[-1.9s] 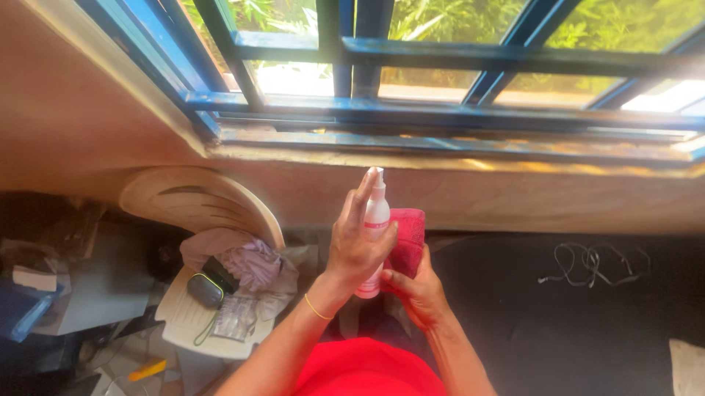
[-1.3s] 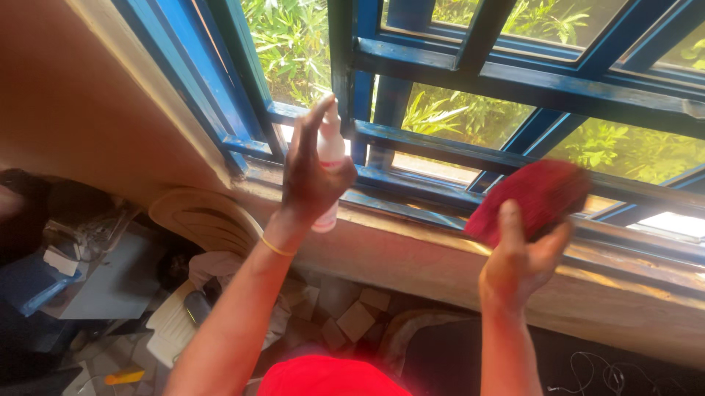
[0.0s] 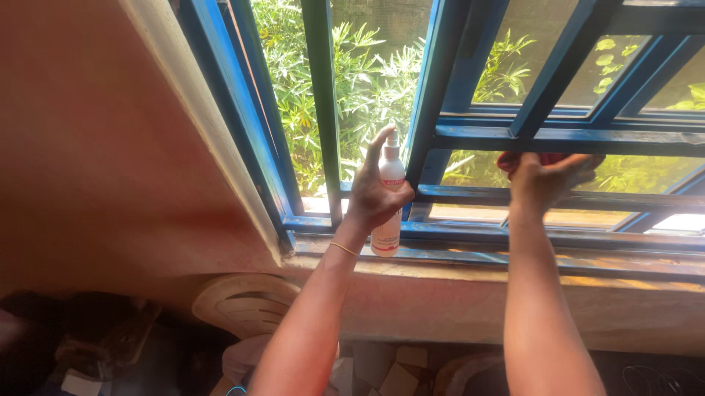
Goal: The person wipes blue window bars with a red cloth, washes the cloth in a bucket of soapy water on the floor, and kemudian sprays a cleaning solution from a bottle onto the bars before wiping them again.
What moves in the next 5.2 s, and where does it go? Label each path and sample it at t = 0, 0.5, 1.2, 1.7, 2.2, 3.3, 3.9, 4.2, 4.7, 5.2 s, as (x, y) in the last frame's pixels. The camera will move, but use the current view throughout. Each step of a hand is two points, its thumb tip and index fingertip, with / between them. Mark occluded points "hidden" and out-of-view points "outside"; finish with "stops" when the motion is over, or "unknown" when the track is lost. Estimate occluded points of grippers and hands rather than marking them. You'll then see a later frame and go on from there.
white spray bottle: (389, 195) (392, 197) (398, 194) (404, 196) (384, 200) (392, 194) (391, 190) (392, 191) (399, 193) (403, 189)
red cloth: (540, 160) (522, 154) (435, 158) (455, 159) (498, 147) (453, 155) (446, 150) (577, 157) (517, 154) (458, 157)
left hand: (405, 185)/(390, 127) (407, 187)/(393, 131) (424, 181)/(398, 128) (418, 185)/(405, 129) (400, 191)/(401, 140) (400, 187)/(403, 144) (399, 182)/(402, 138) (399, 188)/(402, 143) (404, 191)/(413, 149) (407, 190)/(415, 149)
right hand: (528, 147)/(594, 154) (516, 147)/(557, 130) (422, 170)/(422, 152) (447, 165)/(478, 129) (490, 138)/(517, 118) (453, 150)/(466, 136) (461, 153)/(434, 148) (560, 154)/(586, 131) (505, 159)/(518, 133) (469, 161)/(483, 127)

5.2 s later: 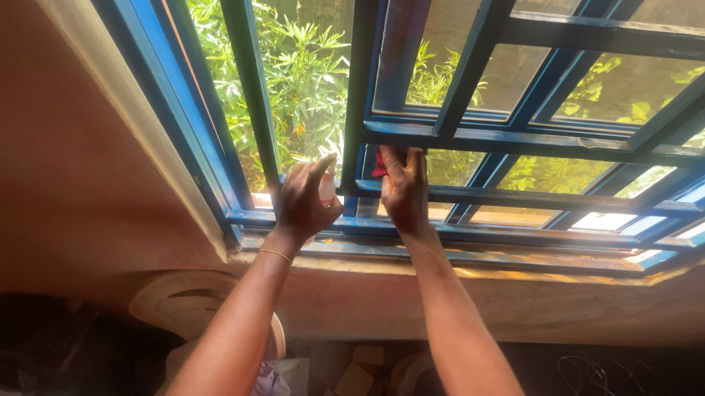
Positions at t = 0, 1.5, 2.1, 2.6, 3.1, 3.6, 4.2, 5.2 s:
red cloth: (386, 162) (456, 228) (407, 272) (437, 222) (389, 210) (414, 183) (364, 184) (353, 206)
right hand: (398, 165)/(405, 133) (485, 229)/(462, 210) (451, 270)/(417, 260) (439, 227)/(447, 224) (390, 196)/(399, 203) (410, 193)/(433, 182) (361, 196)/(375, 174) (367, 217)/(345, 206)

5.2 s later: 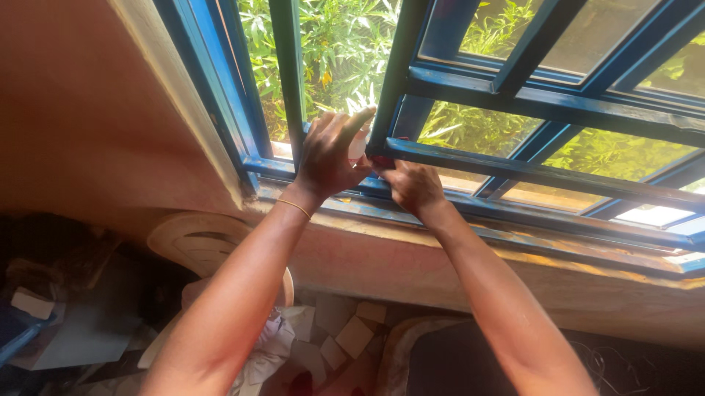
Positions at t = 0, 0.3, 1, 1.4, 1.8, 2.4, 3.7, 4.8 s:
red cloth: (381, 164) (395, 146) (494, 169) (488, 206) (561, 141) (501, 135) (405, 124) (408, 115)
right hand: (394, 178)/(373, 163) (382, 163)/(379, 152) (509, 171)/(504, 163) (506, 199)/(506, 184) (565, 134)/(596, 124) (501, 133)/(524, 118) (398, 114)/(392, 104) (404, 133)/(397, 129)

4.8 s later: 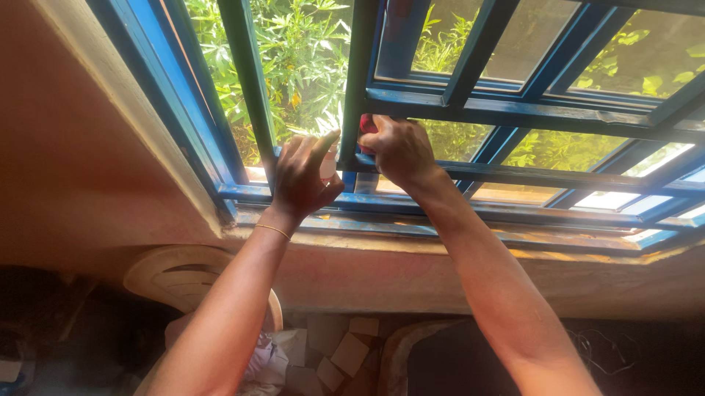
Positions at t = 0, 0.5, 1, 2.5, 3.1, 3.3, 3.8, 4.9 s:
white spray bottle: (327, 172) (328, 167) (328, 170) (392, 172) (387, 188) (382, 197) (344, 212) (325, 210)
red cloth: (370, 130) (510, 199) (367, 180) (417, 181) (456, 168) (421, 155) (421, 161) (419, 155)
left hand: (332, 171)/(337, 129) (334, 169)/(337, 126) (335, 169)/(338, 127) (400, 182)/(400, 124) (390, 190)/(383, 135) (389, 199)/(372, 155) (353, 212)/(338, 179) (338, 201)/(328, 175)
right hand: (369, 147)/(362, 143) (513, 194)/(539, 188) (328, 183)/(330, 184) (407, 185)/(427, 155) (449, 167)/(475, 154) (402, 171)/(397, 154) (412, 176)/(405, 164) (404, 169)/(409, 151)

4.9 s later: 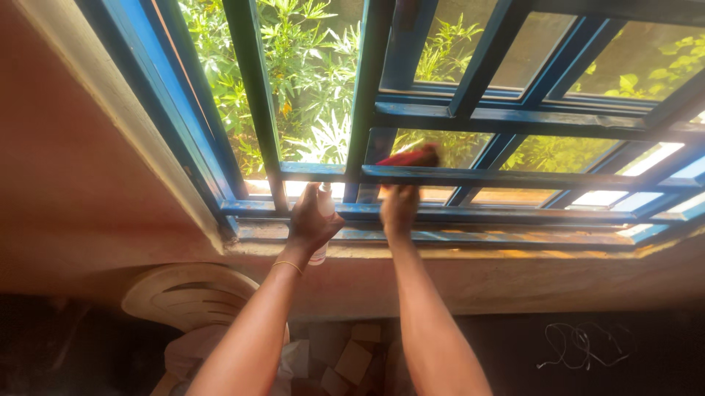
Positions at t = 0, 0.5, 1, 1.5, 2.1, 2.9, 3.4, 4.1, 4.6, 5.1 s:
red cloth: (410, 163) (394, 167) (403, 206) (398, 143) (388, 134) (423, 122) (380, 130) (416, 121) (512, 198) (411, 185)
right hand: (396, 177)/(400, 159) (385, 178)/(382, 171) (412, 201)/(402, 181) (388, 151)/(399, 133) (366, 153)/(369, 140) (418, 128)/(413, 113) (379, 135)/(371, 113) (406, 129)/(405, 110) (513, 201)/(532, 191) (416, 186)/(423, 159)

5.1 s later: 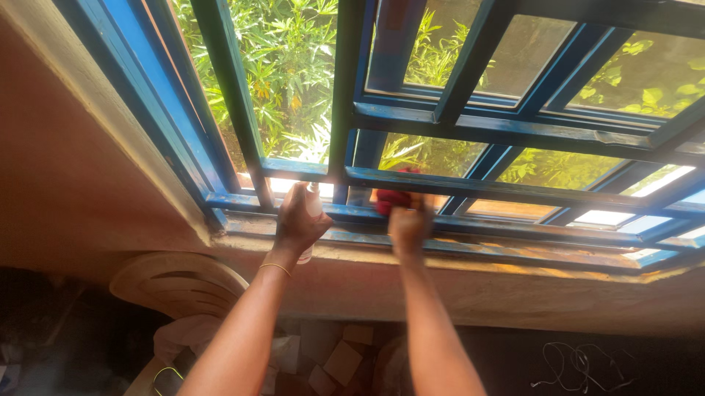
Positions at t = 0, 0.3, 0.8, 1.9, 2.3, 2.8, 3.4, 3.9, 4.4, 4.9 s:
white spray bottle: (310, 220) (309, 218) (308, 219) (311, 217) (310, 216) (314, 218) (303, 226) (324, 228) (324, 217) (321, 224)
red cloth: (398, 195) (458, 198) (436, 192) (412, 220) (391, 250) (412, 270) (390, 273) (396, 278) (391, 277) (354, 290)
left hand: (321, 210)/(311, 187) (321, 209)/(310, 182) (320, 211)/(309, 183) (322, 209)/(312, 179) (322, 210)/(311, 182) (332, 221)/(315, 199) (322, 229)/(305, 202) (310, 217)/(290, 220) (316, 204)/(290, 216) (343, 287)/(343, 286)
right hand: (403, 196)/(412, 168) (452, 191)/(474, 187) (430, 192)/(435, 172) (437, 210)/(424, 186) (413, 243)/(399, 220) (436, 264)/(428, 240) (411, 265)/(403, 241) (419, 270)/(411, 244) (421, 272)/(410, 243) (392, 300)/(384, 280)

